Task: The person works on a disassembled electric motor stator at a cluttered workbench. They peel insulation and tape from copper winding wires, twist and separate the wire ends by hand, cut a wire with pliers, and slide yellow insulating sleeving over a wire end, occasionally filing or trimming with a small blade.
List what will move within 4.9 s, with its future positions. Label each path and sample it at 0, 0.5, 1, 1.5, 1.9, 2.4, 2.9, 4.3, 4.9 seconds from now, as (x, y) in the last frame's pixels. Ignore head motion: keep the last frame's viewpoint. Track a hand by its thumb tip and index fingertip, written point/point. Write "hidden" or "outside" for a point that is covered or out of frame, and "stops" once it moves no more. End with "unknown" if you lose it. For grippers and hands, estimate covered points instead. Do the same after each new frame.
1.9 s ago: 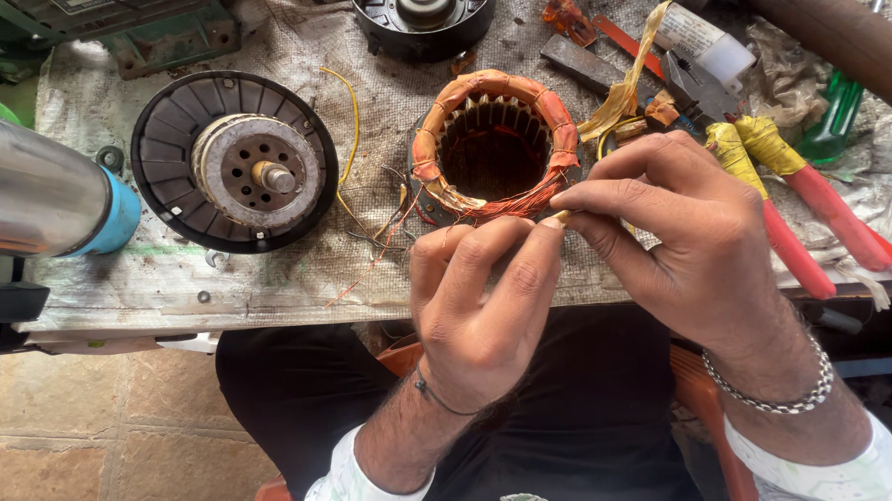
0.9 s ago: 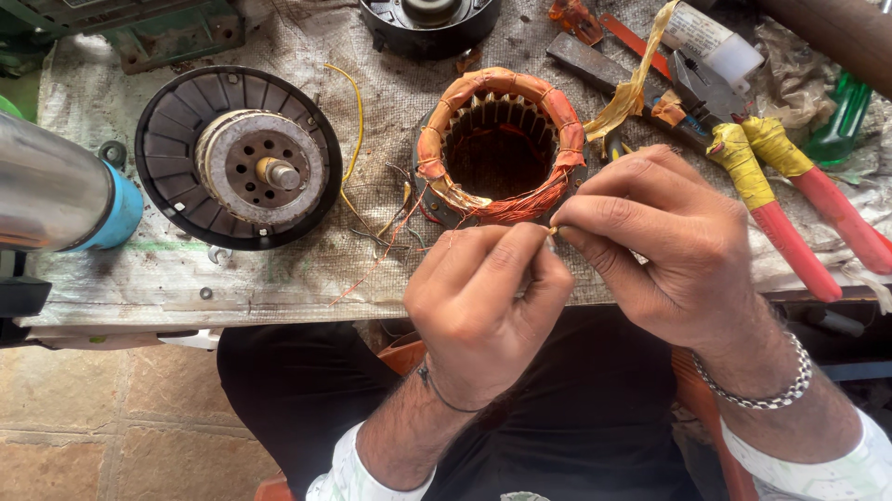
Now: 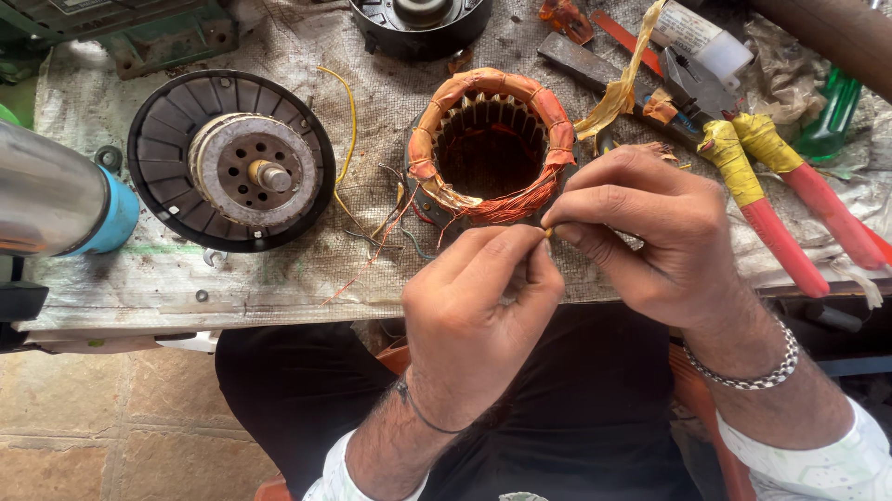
yellow wire with bare end: hidden hidden hidden (654, 225) (672, 167) (639, 153) (605, 160) (617, 151) (716, 144)
small piece of yellowish tape: (548, 232) (542, 246) (552, 240) (543, 241) (553, 237) (560, 247) (561, 250) (579, 251) (579, 244)
left hand: (546, 243)/(538, 230) (528, 249)/(547, 247) (544, 248)/(552, 238) (535, 243)/(535, 230) (541, 244)/(541, 224) (556, 254)/(552, 239) (540, 247)/(556, 244) (596, 280)/(575, 253) (570, 261)/(572, 244)
right hand: (556, 229)/(556, 214) (558, 239)/(552, 224) (567, 227)/(564, 209) (560, 261)/(606, 229) (566, 246)/(579, 224) (576, 245)/(579, 230) (587, 240)/(572, 227) (598, 238)/(585, 236) (607, 262)/(637, 223)

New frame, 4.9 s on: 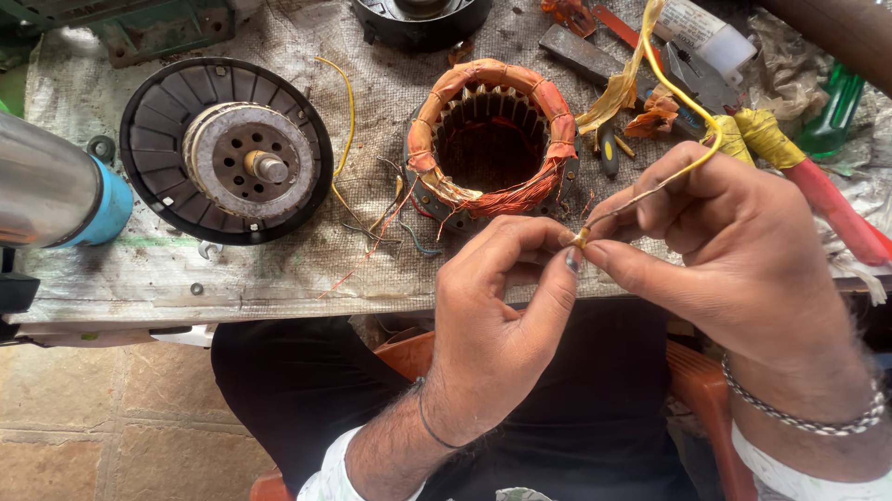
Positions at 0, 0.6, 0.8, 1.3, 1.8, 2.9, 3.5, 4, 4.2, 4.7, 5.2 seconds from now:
yellow wire with bare end: (718, 139) (619, 136) (666, 141) (628, 158) (666, 153) (619, 145) (665, 146) (682, 151) (659, 136) (640, 136) (733, 177)
small piece of yellowish tape: (578, 239) (565, 229) (573, 233) (579, 247) (584, 245) (594, 256) (593, 248) (589, 246) (584, 245) (596, 249) (584, 234)
long strip of tan tape: (622, 84) (622, 84) (622, 84) (622, 84) (622, 84) (622, 84) (622, 84) (622, 84) (622, 84) (622, 84) (694, 116)
left hand: (569, 256)/(571, 240) (558, 252)/(554, 240) (562, 254)/(562, 237) (563, 264)/(566, 251) (574, 266)/(574, 249) (575, 274)/(573, 261) (578, 266)/(587, 236) (572, 260)/(551, 227) (568, 257)/(544, 241) (586, 265)/(572, 254) (576, 255)/(572, 240)
right hand: (606, 258)/(637, 218) (586, 247)/(651, 234) (596, 256)/(665, 227) (606, 259)/(665, 209) (617, 255)/(686, 202) (634, 265)/(686, 204) (625, 266)/(698, 214) (625, 258)/(668, 225) (617, 248)/(651, 206) (613, 259)/(630, 200) (597, 250)/(641, 210)

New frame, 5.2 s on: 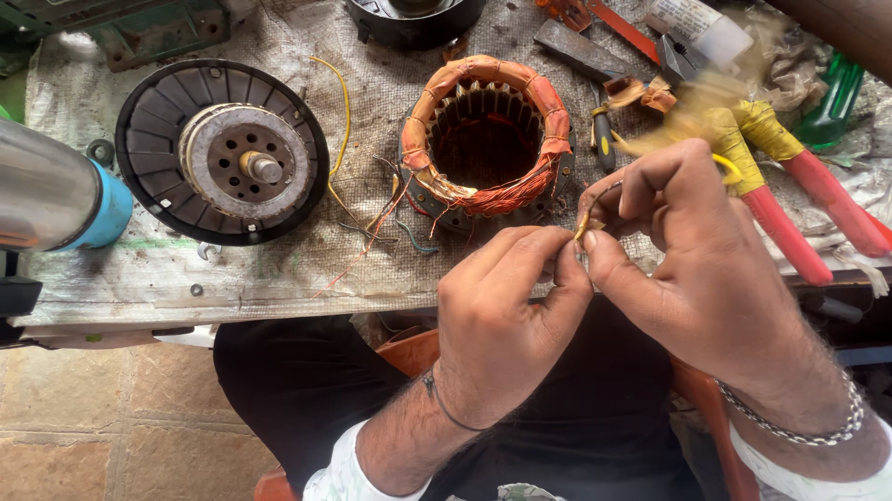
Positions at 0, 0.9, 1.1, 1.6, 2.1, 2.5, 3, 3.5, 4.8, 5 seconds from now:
yellow wire with bare end: (730, 170) (689, 161) (641, 155) (575, 196) (588, 305) (581, 313) (621, 307) (531, 373) (596, 293) (584, 306)
small piece of yellowish tape: (581, 230) (567, 239) (580, 243) (590, 219) (580, 218) (576, 213) (574, 218) (572, 224) (580, 192) (578, 195)
left hand: (574, 251)/(569, 236) (547, 254)/(549, 255) (567, 258)/(558, 232) (595, 256)/(575, 228) (568, 233)/(563, 227) (560, 230)/(558, 228) (566, 234)/(557, 219) (565, 227)/(564, 220) (568, 227)/(559, 231) (565, 231)/(556, 235)
right hand: (596, 245)/(639, 205) (575, 241)/(585, 224) (593, 230)/(598, 215) (611, 231)/(606, 204) (596, 232)/(597, 215) (594, 207)/(609, 199) (588, 249)/(586, 207) (621, 201)/(587, 205) (603, 171)/(602, 176) (599, 174)/(599, 178)

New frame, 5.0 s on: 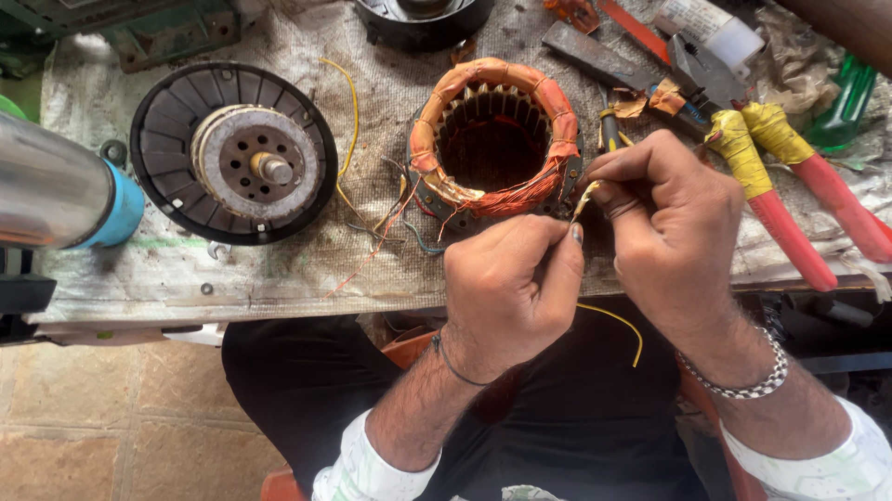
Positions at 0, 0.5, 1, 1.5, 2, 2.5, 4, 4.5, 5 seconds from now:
yellow wire with bare end: (592, 308) (581, 305) (594, 297) (586, 308) (574, 301) (598, 301) (600, 368) (616, 387) (610, 385)
small piece of yellowish tape: (587, 196) (642, 128) (665, 91) hidden hidden hidden hidden hidden hidden
left hand: (574, 233)/(565, 236) (567, 239)/(561, 238) (579, 240)/(572, 232) (548, 247)/(566, 216) (549, 238)/(547, 207) (555, 245)/(555, 220) (551, 299)/(566, 280) (582, 336)/(593, 326) (572, 338)/(585, 325)
right hand: (608, 176)/(608, 180) (654, 121)/(662, 116) (649, 134)/(644, 111) (606, 238)/(611, 208) (577, 247)/(585, 214) (662, 192)/(670, 186) (621, 227)/(649, 207) (676, 174)/(668, 174) (689, 203)/(738, 191)

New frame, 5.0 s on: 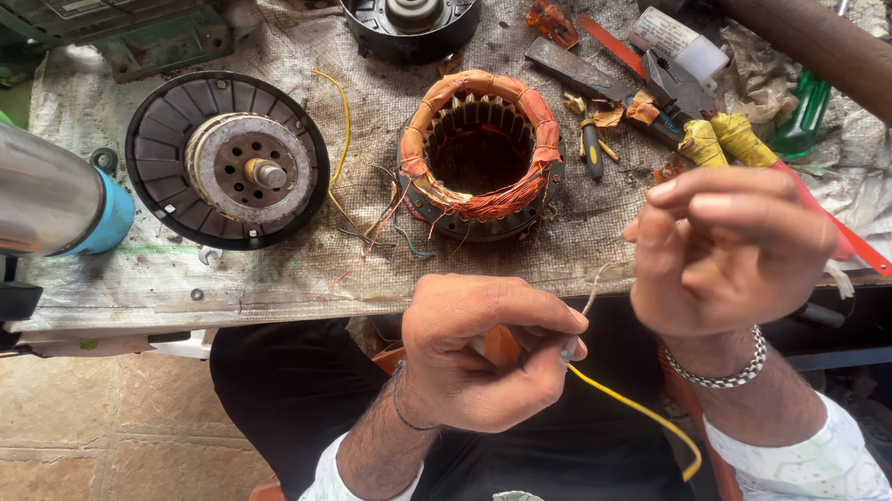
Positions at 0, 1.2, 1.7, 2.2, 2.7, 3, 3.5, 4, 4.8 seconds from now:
yellow wire with bare end: (592, 381) (610, 356) (599, 358) (617, 351) (580, 290) (517, 236) (508, 242) (481, 211) (480, 214)
left hand: (555, 337)/(567, 323) (538, 297)/(547, 281) (531, 287)/(528, 212) (536, 291)/(543, 286) (485, 271)/(492, 256) (403, 267)/(390, 254) (604, 381)/(605, 360) (569, 292)/(598, 272) (579, 275)/(584, 253)
right hand: (662, 206)/(706, 194) (584, 338)/(672, 233) (583, 340)/(572, 291) (607, 349)/(570, 320) (635, 333)/(592, 291) (708, 236)/(664, 225) (643, 267)/(658, 174) (613, 310)/(725, 168) (691, 205)/(758, 159)

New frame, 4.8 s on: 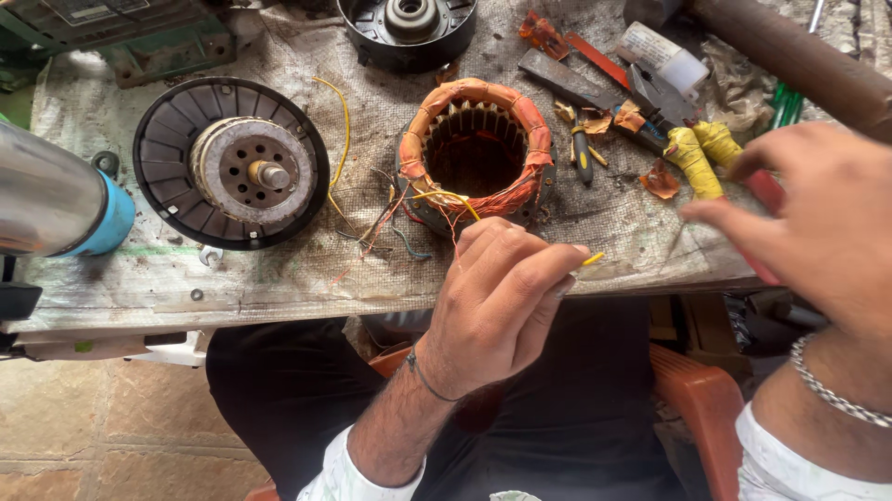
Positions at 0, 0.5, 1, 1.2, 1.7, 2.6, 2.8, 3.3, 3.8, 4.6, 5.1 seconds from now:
yellow wire with bare end: (475, 216) (472, 214) (472, 217) (471, 213) (467, 213) (468, 235) (488, 242) (467, 241) (465, 244) (473, 248) (476, 251)
pliers with red and yellow handles: (697, 142) (681, 164) (647, 266) (643, 273) (617, 275) (551, 314) (570, 317) (578, 319) (579, 317) (578, 324) (579, 325)
left hand: (571, 275)/(574, 253) (538, 250)/(547, 236) (541, 261)/(542, 248) (541, 258)/(539, 247) (531, 253)/(534, 242) (484, 289)/(481, 292) (504, 312)/(500, 312) (507, 286)/(508, 293) (508, 291)/(507, 300) (513, 303)/(505, 310) (505, 300)/(501, 310)
right hand: (677, 210)/(740, 166) (728, 216)/(664, 203) (645, 324)/(684, 244) (626, 296)/(662, 279) (623, 299)/(642, 283) (614, 393)/(580, 367) (618, 400)/(592, 373) (602, 394)/(585, 323) (599, 382)/(578, 342) (605, 396)/(570, 357) (599, 393)/(591, 372)

